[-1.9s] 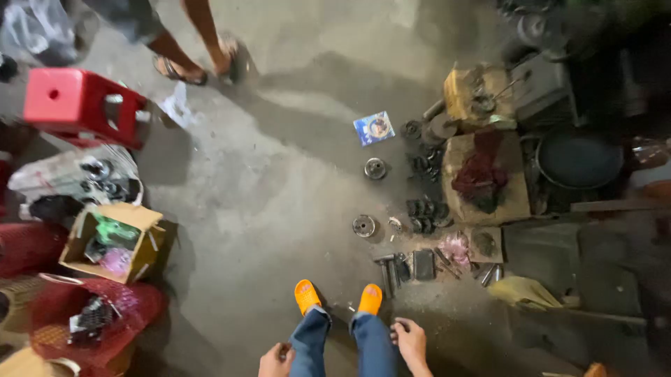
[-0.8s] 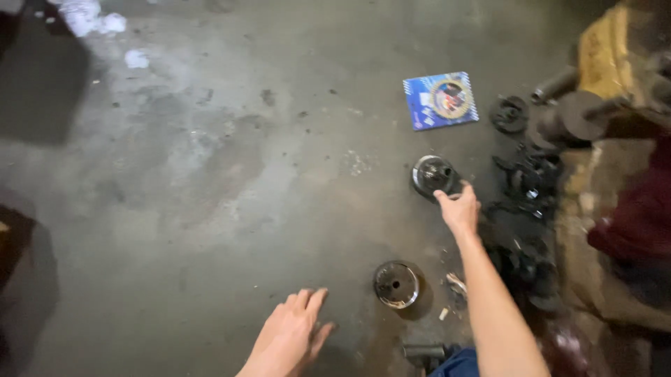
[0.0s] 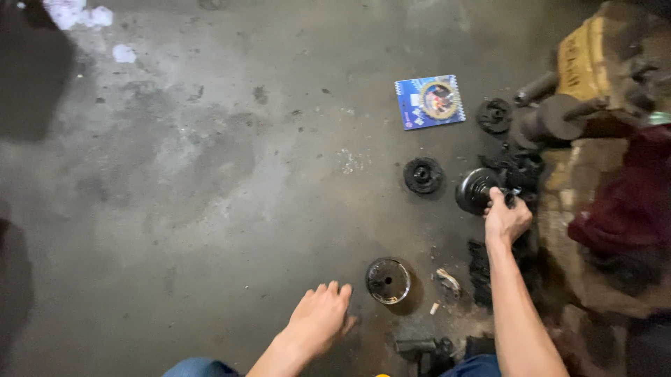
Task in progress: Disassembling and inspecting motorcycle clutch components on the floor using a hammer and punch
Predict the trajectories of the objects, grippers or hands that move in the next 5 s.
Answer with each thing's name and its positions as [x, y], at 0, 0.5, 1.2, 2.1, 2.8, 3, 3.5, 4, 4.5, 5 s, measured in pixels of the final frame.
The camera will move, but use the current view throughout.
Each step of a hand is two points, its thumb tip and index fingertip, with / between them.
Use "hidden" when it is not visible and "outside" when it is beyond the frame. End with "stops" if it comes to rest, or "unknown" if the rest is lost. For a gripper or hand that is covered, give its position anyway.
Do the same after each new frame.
metal clutch bell with shaft: [480, 192] [465, 241] [422, 262] [380, 275] [385, 282] [398, 268] [376, 253] [366, 282] [361, 298] [364, 290]
left hand: [349, 320]/[338, 302] [348, 285]/[338, 267] [339, 286]/[330, 267] [362, 284]/[364, 276] [352, 260]/[353, 259] [343, 264]/[345, 252] [356, 274]/[367, 275] [345, 284]/[360, 272] [343, 295]/[365, 273] [350, 289]/[363, 264]
right hand: [497, 191]/[498, 199] [486, 237]/[472, 242] [466, 246]/[460, 251] [430, 257]/[423, 258] [418, 259]/[412, 258] [418, 261]/[413, 260] [393, 283]/[390, 282] [398, 304]/[391, 284] [384, 298]/[378, 291] [381, 289]/[380, 287]

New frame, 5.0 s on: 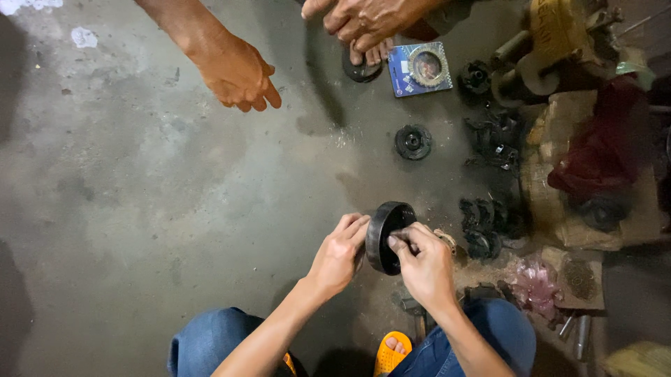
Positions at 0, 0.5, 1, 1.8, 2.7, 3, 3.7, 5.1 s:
metal clutch bell with shaft: [390, 238] [382, 230] [375, 231] [378, 237] [384, 235] [384, 240] [377, 225] [321, 135]
left hand: [366, 247]/[378, 221] [363, 235]/[371, 223] [360, 231]/[370, 216] [364, 236]/[374, 223] [366, 233]/[372, 224] [362, 244]/[373, 234] [356, 239]/[361, 228] [330, 145]/[330, 140]
right hand: [395, 244]/[393, 242] [389, 235]/[386, 234] [388, 238]/[383, 234] [392, 239]/[392, 242] [395, 241]/[392, 242] [389, 241]/[388, 247] [405, 216]/[405, 214] [499, 182]/[489, 183]

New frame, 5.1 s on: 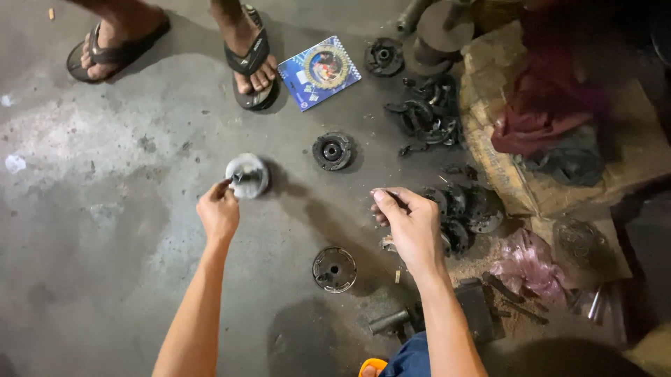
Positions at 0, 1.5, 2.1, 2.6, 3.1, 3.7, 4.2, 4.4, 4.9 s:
metal clutch bell with shaft: [246, 176] [243, 154] stops
black clutch shoe assembly: [332, 151] [307, 193] [216, 237] [245, 238] [260, 249] [259, 258] stops
flat metal punch tool with dark handle: hidden hidden hidden hidden hidden outside [412, 359] [421, 350] [440, 333]
left hand: [230, 195]/[233, 188] outside outside/[286, 372] unknown
right hand: [378, 196]/[374, 197] [298, 213]/[300, 171] [215, 265]/[167, 249] [236, 275]/[195, 226] [253, 285]/[214, 243] [273, 211]/[267, 181] [383, 305]/[380, 298] [422, 346]/[419, 341] [436, 335]/[455, 324]

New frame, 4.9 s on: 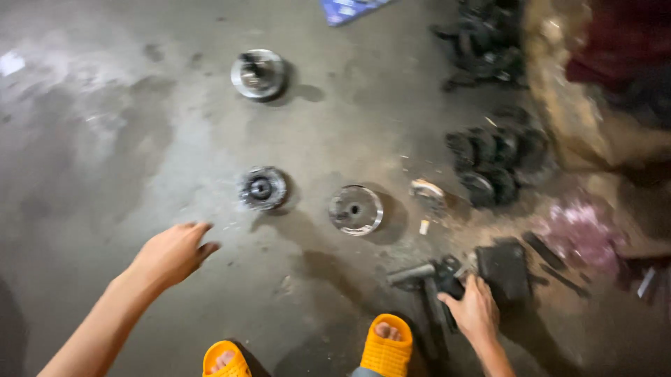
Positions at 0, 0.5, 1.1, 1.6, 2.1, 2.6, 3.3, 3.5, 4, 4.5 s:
black clutch shoe assembly: [263, 190] [263, 190] [269, 213] [274, 212] [270, 212] [294, 218] [293, 204] [285, 202] [275, 206] [273, 208]
flat metal punch tool with dark handle: [451, 289] [379, 300] [268, 280] [212, 216] [210, 210] hidden hidden hidden hidden [268, 253]
left hand: [216, 247]/[205, 229] [261, 222]/[250, 163] [261, 246]/[225, 206] [265, 243]/[247, 197] [268, 242]/[241, 200] [277, 213]/[278, 209] [278, 197]/[274, 188] [266, 192]/[266, 188] [261, 196]/[259, 194] [211, 187]/[217, 184]
right hand: [443, 295]/[465, 287] [392, 322]/[389, 295] [297, 282]/[293, 261] [257, 213]/[256, 205] [258, 209]/[256, 201] [297, 219]/[296, 211] [300, 195]/[301, 195] [294, 197]/[296, 193] [307, 247]/[309, 240] [292, 255]/[297, 254]

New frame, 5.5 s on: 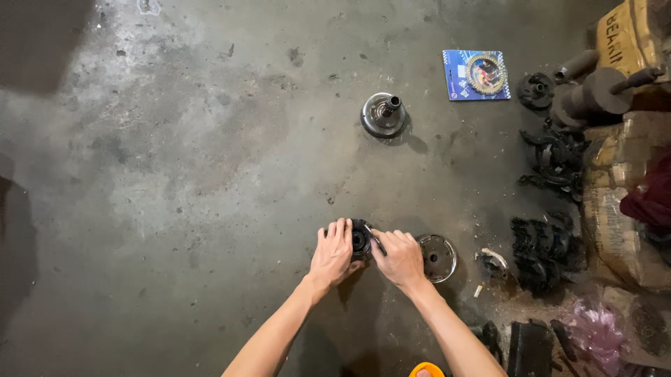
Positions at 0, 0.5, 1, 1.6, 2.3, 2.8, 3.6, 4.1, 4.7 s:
black clutch shoe assembly: [359, 241] [359, 239] [362, 244] [364, 245] [363, 248] [372, 255] [358, 237] [360, 236] [366, 242]
flat metal punch tool with dark handle: [376, 241] [374, 233] [381, 236] [388, 255] [381, 266] [389, 265] [380, 237] [377, 232] [420, 215]
left hand: [358, 267]/[347, 221] [366, 264]/[348, 223] [358, 232]/[352, 226] [357, 232]/[355, 233] [343, 221]/[342, 218] [360, 257]/[379, 230] [360, 264]/[342, 221] [359, 264]/[341, 221] [356, 227]/[347, 222]
right hand: [373, 241]/[373, 235] [371, 233]/[369, 227] [372, 235]/[372, 235] [378, 258]/[377, 258] [379, 272]/[377, 269] [385, 268]/[383, 264] [373, 237]/[372, 229] [370, 231]/[370, 224] [379, 227]/[368, 220]

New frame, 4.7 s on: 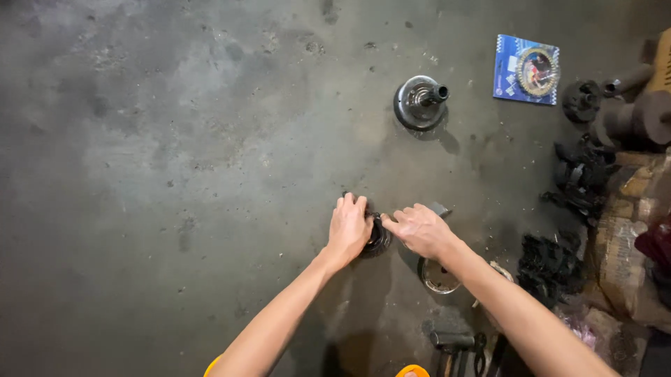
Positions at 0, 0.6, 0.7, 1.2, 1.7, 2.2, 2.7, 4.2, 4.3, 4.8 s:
black clutch shoe assembly: [374, 235] [372, 232] [372, 228] [361, 230] [344, 227] [344, 227] [344, 227] [344, 227] [344, 227] [354, 224]
round metal clutch cover: [440, 274] [440, 274] [440, 274] [440, 274] [445, 278] [462, 261] [501, 228] [490, 229] stops
flat metal punch tool with dark handle: [432, 213] [395, 263] [390, 262] [349, 298] [369, 306] stops
steel hammer: [453, 342] [453, 342] [453, 342] [453, 342] [453, 342] [453, 342] [453, 342] [453, 342] [437, 340] [439, 294]
left hand: [371, 221]/[363, 214] [371, 220]/[365, 213] [372, 224]/[367, 216] [373, 233]/[376, 227] [351, 209]/[348, 207] [354, 236]/[357, 213] [315, 249]/[317, 226] [344, 258]/[346, 218] [355, 271]/[360, 220] [361, 266]/[362, 217]
right hand: [397, 227]/[386, 217] [389, 224]/[386, 227] [388, 227]/[386, 230] [361, 323]/[373, 300] [418, 289]/[475, 262] [442, 272]/[490, 243] [484, 232]/[538, 217] [445, 362]/[455, 362] [425, 364]/[440, 366] [429, 340]/[430, 319]

